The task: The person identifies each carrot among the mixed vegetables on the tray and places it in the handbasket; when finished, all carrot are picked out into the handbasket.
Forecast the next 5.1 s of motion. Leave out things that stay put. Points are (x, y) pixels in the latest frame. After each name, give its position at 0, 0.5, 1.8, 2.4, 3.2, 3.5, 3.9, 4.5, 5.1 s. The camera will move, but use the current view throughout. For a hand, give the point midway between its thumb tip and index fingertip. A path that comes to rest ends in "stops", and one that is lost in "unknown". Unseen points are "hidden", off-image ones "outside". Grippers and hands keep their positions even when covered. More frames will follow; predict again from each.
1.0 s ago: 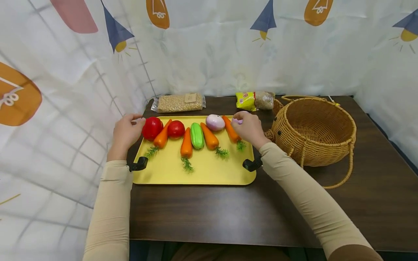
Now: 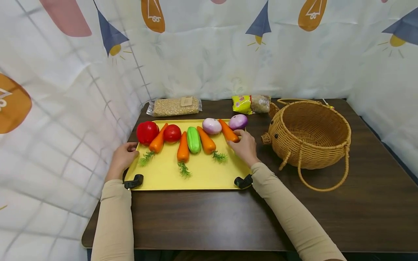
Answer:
orange toy carrot: (229, 131) (229, 132) (235, 119) (265, 103) (316, 106) (319, 112) (311, 119) (303, 123) (302, 127)
right hand: (224, 137) (226, 136) (236, 122) (271, 105) (326, 106) (330, 110) (318, 115) (306, 118) (305, 121)

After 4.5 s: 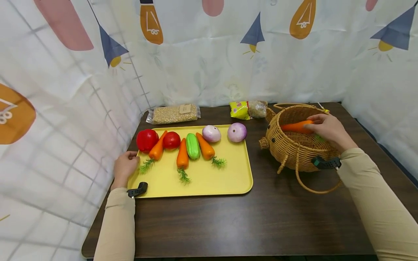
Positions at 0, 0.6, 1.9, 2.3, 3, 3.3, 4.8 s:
orange toy carrot: (298, 127) (298, 131) (299, 140) stops
right hand: (302, 122) (300, 125) (255, 121) (226, 134) (208, 141) (204, 147) (205, 147)

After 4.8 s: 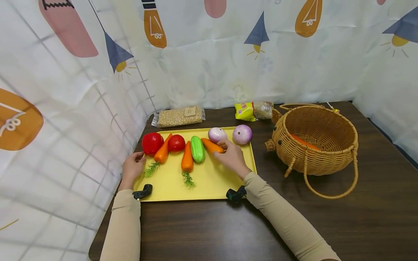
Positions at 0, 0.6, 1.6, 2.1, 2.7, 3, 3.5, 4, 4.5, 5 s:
orange toy carrot: (213, 146) (214, 139) (255, 111) (293, 106) (323, 114) (331, 116) (327, 122) (319, 121) (306, 126) (304, 129)
right hand: (210, 149) (211, 143) (257, 112) (297, 106) (330, 111) (337, 112) (333, 118) (325, 117) (310, 120) (304, 123)

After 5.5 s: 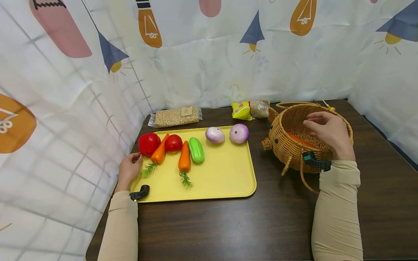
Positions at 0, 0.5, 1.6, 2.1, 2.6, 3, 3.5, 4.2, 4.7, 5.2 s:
orange toy carrot: (184, 158) (184, 158) (184, 158) (184, 158) (184, 158) (184, 157) (184, 157) (188, 156) (189, 155) (196, 142)
right hand: (302, 118) (279, 109) (207, 142) (180, 153) (172, 159) (169, 162) (172, 163) (177, 162) (180, 159) (188, 147)

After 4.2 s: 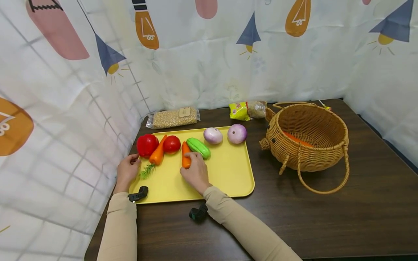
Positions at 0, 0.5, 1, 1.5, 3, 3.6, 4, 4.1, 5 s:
orange toy carrot: (186, 157) (188, 155) (194, 143) (212, 129) (274, 107) (297, 106) (310, 107) (312, 108) (315, 116)
right hand: (176, 163) (179, 160) (186, 148) (209, 132) (283, 103) (310, 100) (323, 102) (326, 103) (322, 111)

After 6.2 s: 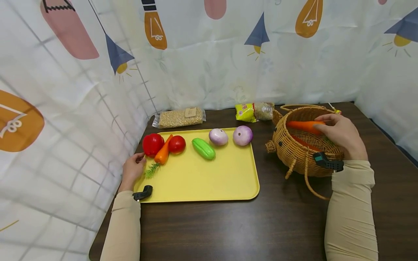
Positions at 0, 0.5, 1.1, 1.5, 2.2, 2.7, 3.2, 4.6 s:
orange toy carrot: (307, 126) (309, 141) stops
right hand: (311, 121) (310, 122) (287, 115) (252, 125) (220, 144) (195, 153) (173, 154) (152, 159)

